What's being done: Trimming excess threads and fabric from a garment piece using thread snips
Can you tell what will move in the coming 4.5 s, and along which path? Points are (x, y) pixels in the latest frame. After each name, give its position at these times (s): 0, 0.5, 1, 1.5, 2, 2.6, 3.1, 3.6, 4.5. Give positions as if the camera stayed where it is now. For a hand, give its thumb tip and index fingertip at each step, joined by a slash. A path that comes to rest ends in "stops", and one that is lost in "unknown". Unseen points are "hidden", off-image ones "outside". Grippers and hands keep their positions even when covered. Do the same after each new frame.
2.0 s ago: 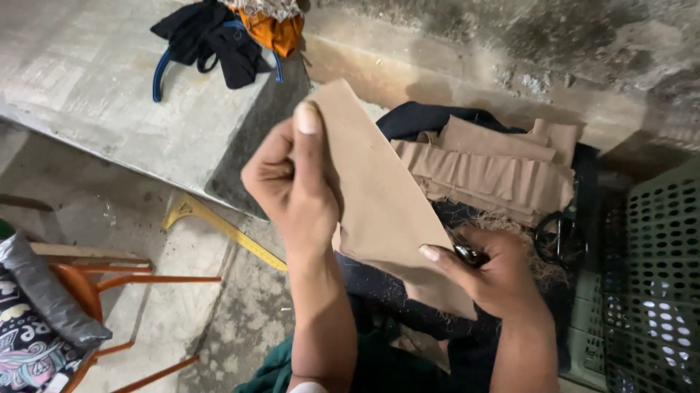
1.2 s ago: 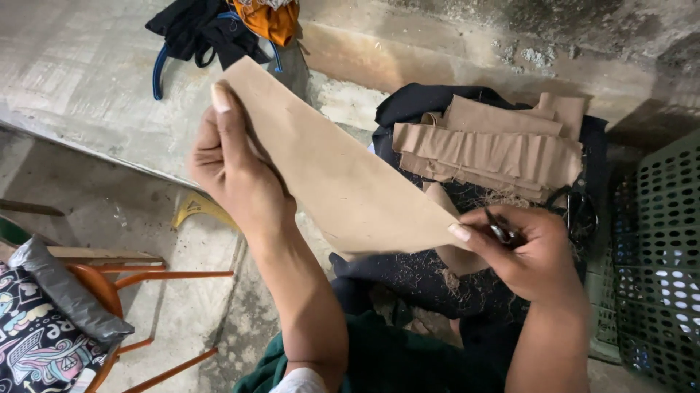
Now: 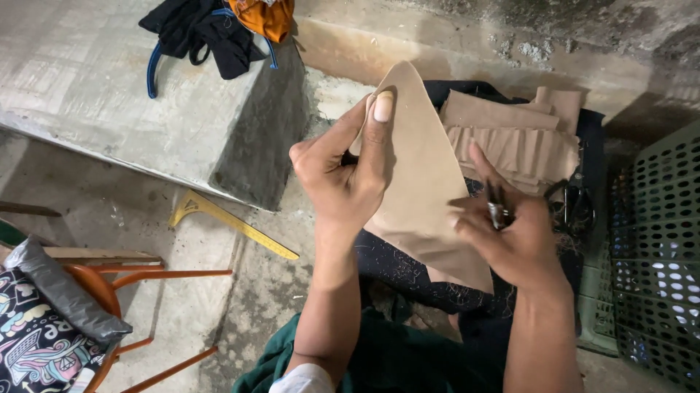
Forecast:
tan fabric piece: (421, 186) (409, 182) (404, 181) (420, 186) (416, 186) (410, 183) (417, 202) (451, 231) (436, 205)
black thread snips: (495, 207) (508, 210) (510, 219) (526, 220) (523, 230) (522, 222) (512, 220) (529, 214) (548, 215)
left hand: (385, 111)/(383, 91) (358, 98)/(339, 165) (362, 102)/(339, 169) (384, 110)/(381, 158) (378, 107)/(364, 164) (363, 104)/(345, 170) (432, 158)/(406, 68) (474, 230)/(461, 216) (429, 155)/(428, 158)
right hand: (450, 218)/(473, 150) (456, 213)/(459, 212) (457, 219)/(459, 216) (466, 212)/(469, 209) (466, 223)/(477, 226) (462, 231)/(471, 211) (458, 217)/(465, 213) (473, 207)/(475, 204) (484, 205)/(500, 229)

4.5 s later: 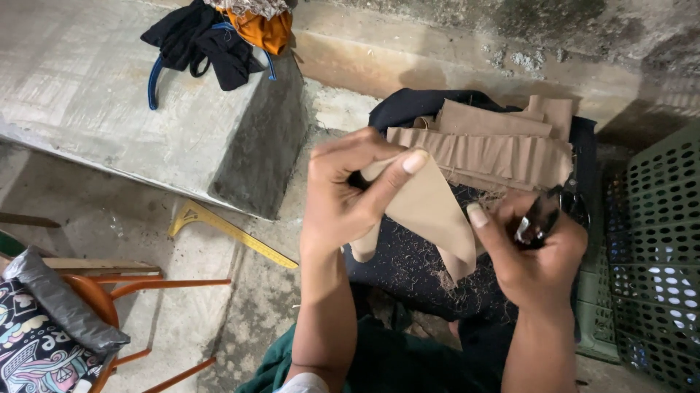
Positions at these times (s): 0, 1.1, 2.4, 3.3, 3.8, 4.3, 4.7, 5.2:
tan fabric piece: (429, 210) (454, 230) (454, 232) (484, 210) stops
black thread snips: (538, 218) (521, 226) (477, 212) (501, 228) (495, 226) stops
left hand: (419, 161)/(419, 164) (464, 204)/(465, 196) (455, 221)/(454, 213) (463, 230)/(448, 228) (466, 239)/(454, 231) (470, 239)/(459, 231) (470, 238)/(458, 230) (466, 239)/(448, 235)
right hand: (476, 209)/(493, 233) (491, 226)/(484, 199) (508, 226)/(483, 216) (506, 242)/(515, 216) (503, 242)/(510, 218) (500, 239)/(506, 218) stops

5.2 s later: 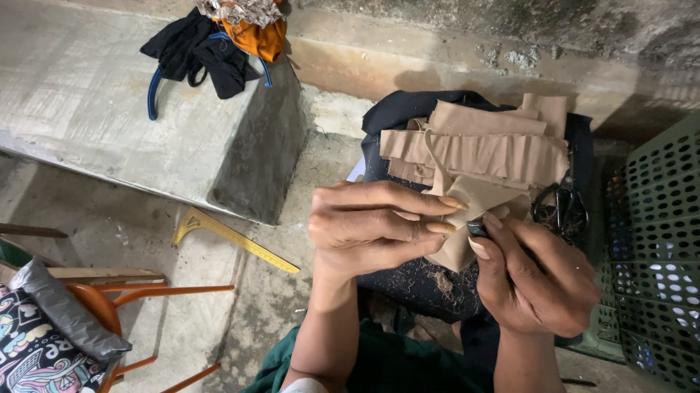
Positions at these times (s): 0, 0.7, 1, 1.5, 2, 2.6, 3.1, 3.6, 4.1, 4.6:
tan fabric piece: (465, 210) (471, 218) (446, 230) (424, 219) (384, 225) (381, 220) (436, 252) (436, 265) (437, 256) (432, 243)
black thread snips: (477, 228) (508, 232) (532, 248) (520, 227) (486, 243) (506, 245) (544, 236) (563, 224) (515, 239) (519, 235)
left hand: (445, 241)/(430, 237) (444, 237)/(429, 236) (433, 218)/(417, 220) (388, 172)/(370, 171) (302, 124)/(283, 119) (289, 119)/(281, 108) (377, 163)/(380, 144) (449, 223)/(429, 220) (439, 243)/(429, 248) (445, 247)/(446, 245)
right hand: (482, 242)/(489, 220) (509, 244)/(513, 209) (475, 220)/(483, 205) (480, 214)/(482, 217) (445, 259)/(442, 254) (465, 254)/(491, 268) (493, 251)/(501, 259) (509, 231)/(510, 240) (457, 236)/(458, 235) (466, 224)/(467, 238)

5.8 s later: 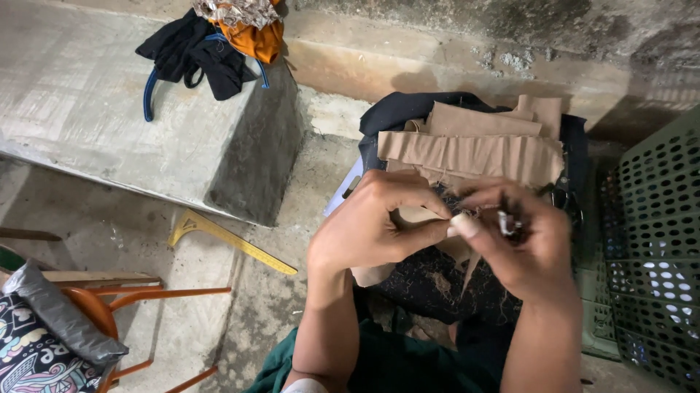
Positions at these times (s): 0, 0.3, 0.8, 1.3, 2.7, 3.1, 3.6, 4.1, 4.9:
tan fabric piece: (421, 227) (423, 246) (452, 243) (479, 245) (473, 211) (430, 218) (417, 196) (429, 215) (424, 212)
black thread snips: (509, 222) (505, 236) (632, 226) (615, 224) (649, 194) (506, 220) (453, 237) (522, 230) (604, 227)
left hand: (450, 228)/(450, 223) (457, 225)/(451, 214) (416, 223)/(416, 202) (444, 228)/(460, 171) (427, 185)/(377, 193) (430, 193)/(430, 184) (424, 177)/(401, 185) (419, 191)/(420, 178) (442, 216)/(407, 189)
right hand: (461, 226)/(461, 222) (453, 247)/(459, 245) (557, 207)/(563, 206) (560, 216)/(555, 213) (598, 198)/(574, 208) (458, 251)/(454, 213) (388, 246)/(436, 221) (470, 210)/(468, 221) (538, 196)/(526, 213)

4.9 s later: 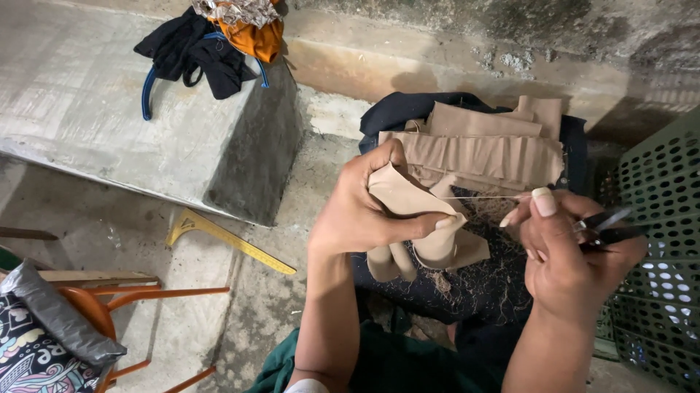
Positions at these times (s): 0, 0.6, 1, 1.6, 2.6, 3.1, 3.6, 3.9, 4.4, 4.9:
black thread snips: (604, 228) (541, 207) (521, 261) hidden (514, 257) (515, 255) (517, 254) (515, 254) (512, 251) (512, 250)
left hand: (443, 217)/(408, 191) (446, 217)/(422, 183) (451, 224)/(432, 185) (452, 228)/(421, 200) (451, 226)/(418, 198) stops
right hand: (538, 198)/(526, 214) (509, 202)/(521, 167) (477, 229)/(463, 237) (471, 229)/(463, 228) (466, 223)/(466, 230) (467, 218)/(465, 222) (471, 216)/(468, 239) (469, 217)/(465, 236) (464, 215)/(463, 224) (467, 211)/(463, 227)

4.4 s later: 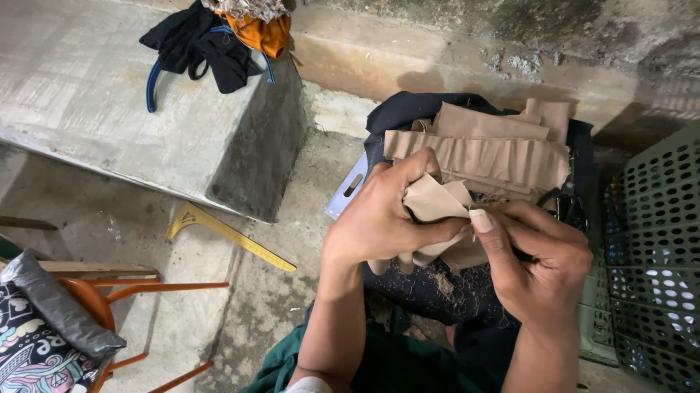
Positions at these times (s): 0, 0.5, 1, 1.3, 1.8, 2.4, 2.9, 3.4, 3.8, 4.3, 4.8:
right hand: (475, 216)/(473, 226) (479, 212)/(473, 229) (476, 214)/(472, 226) (476, 213)/(473, 223) (479, 213)/(475, 230) (474, 212)/(473, 221) (475, 212)/(473, 226) (481, 206)/(474, 219) (479, 210)/(472, 219) (474, 210)/(470, 225) (492, 207)/(485, 234)

